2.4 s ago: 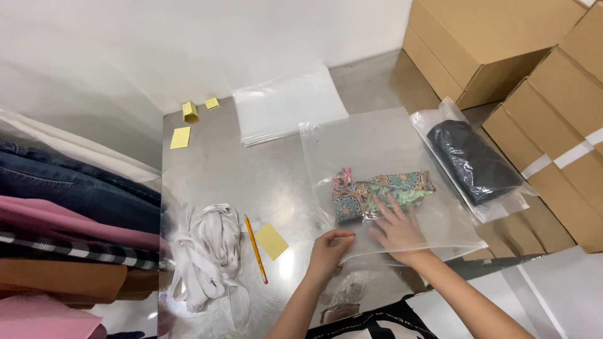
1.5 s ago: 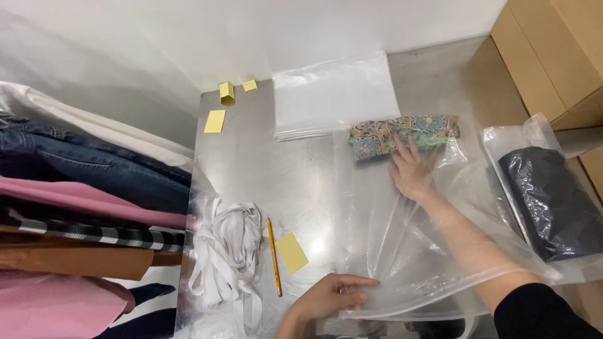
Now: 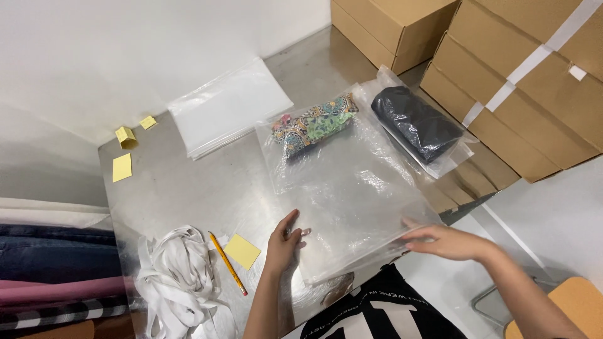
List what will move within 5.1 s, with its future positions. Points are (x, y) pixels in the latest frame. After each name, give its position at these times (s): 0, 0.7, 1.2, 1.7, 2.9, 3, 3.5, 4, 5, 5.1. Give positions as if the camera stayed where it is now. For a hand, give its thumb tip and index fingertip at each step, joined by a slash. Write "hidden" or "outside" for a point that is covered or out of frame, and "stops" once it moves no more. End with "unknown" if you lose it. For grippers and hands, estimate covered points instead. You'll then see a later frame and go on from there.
left hand: (299, 230)/(296, 211) (296, 190)/(292, 172) (312, 162)/(298, 148) (319, 158)/(289, 141) (301, 164)/(272, 147) (327, 177)/(310, 159) (326, 224)/(317, 202) (297, 239)/(288, 228) (295, 282)/(299, 293) (291, 282)/(293, 295)
right hand: (398, 243)/(392, 239) (354, 126)/(352, 106) (329, 140)/(323, 117) (324, 141)/(333, 105) (357, 134)/(366, 108) (345, 155)/(346, 131) (400, 193)/(399, 182) (427, 214)/(428, 214) (324, 287)/(325, 281) (341, 281)/(344, 280)

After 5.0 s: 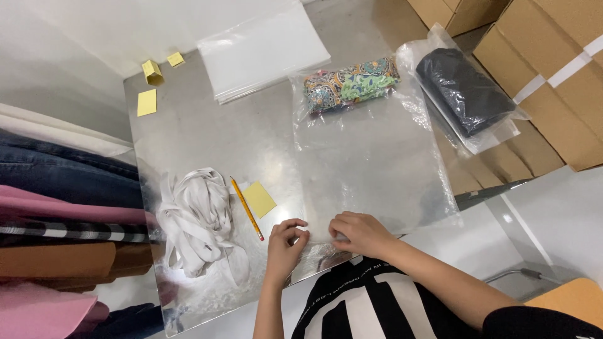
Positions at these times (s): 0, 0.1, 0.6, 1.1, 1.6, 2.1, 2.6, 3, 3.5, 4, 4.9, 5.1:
rolled colorful patterned garment: (351, 85) (351, 85) (351, 85) (351, 85) (342, 79) (333, 65) (345, 134) stops
clear plastic bag: (369, 153) (370, 153) (370, 153) (366, 153) (355, 112) (342, 78) (354, 152) (356, 157) (359, 154) (355, 155) stops
left hand: (306, 233)/(309, 244) (302, 233)/(304, 244) (298, 178)/(292, 173) (296, 152)/(295, 154) (274, 100)/(276, 108) (252, 84)/(252, 98) (287, 188)/(290, 200) (288, 199)/(285, 211) (339, 158)/(327, 132) (338, 160)/(318, 137) (331, 163)/(289, 146) (323, 174)/(283, 148)
right hand: (333, 243)/(336, 237) (351, 239)/(355, 238) (432, 177)/(434, 168) (425, 126)/(424, 133) (440, 77)/(436, 83) (437, 71)/(438, 74) (425, 158)/(424, 168) (429, 167)/(426, 172) (337, 155)/(350, 121) (338, 156)/(342, 130) (395, 141)/(406, 123) (409, 151)/(423, 132)

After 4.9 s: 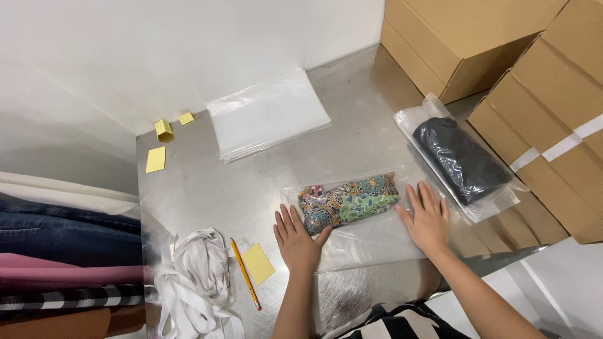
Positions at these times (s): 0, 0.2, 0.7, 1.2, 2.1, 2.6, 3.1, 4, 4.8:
rolled colorful patterned garment: (348, 202) (348, 202) (348, 202) (351, 199) (370, 207) (373, 219) (372, 230) (372, 257) (403, 216)
clear plastic bag: (357, 220) (358, 220) (358, 222) (358, 218) (372, 211) (376, 221) (372, 231) (372, 256) (405, 217)
left hand: (333, 227)/(292, 208) (326, 237)/(286, 209) (291, 239)/(287, 238) (288, 223)/(293, 227) (307, 232)/(308, 242) (304, 237)/(306, 250) (299, 244)/(304, 253) (301, 248)/(298, 242) (315, 223)/(307, 213)
right hand: (397, 205)/(408, 187) (412, 214)/(425, 195) (419, 213)/(420, 212) (427, 209)/(426, 213) (447, 215)/(445, 220) (451, 234)/(450, 241) (423, 204)/(423, 198) (382, 265)/(383, 228) (405, 221)/(424, 205)

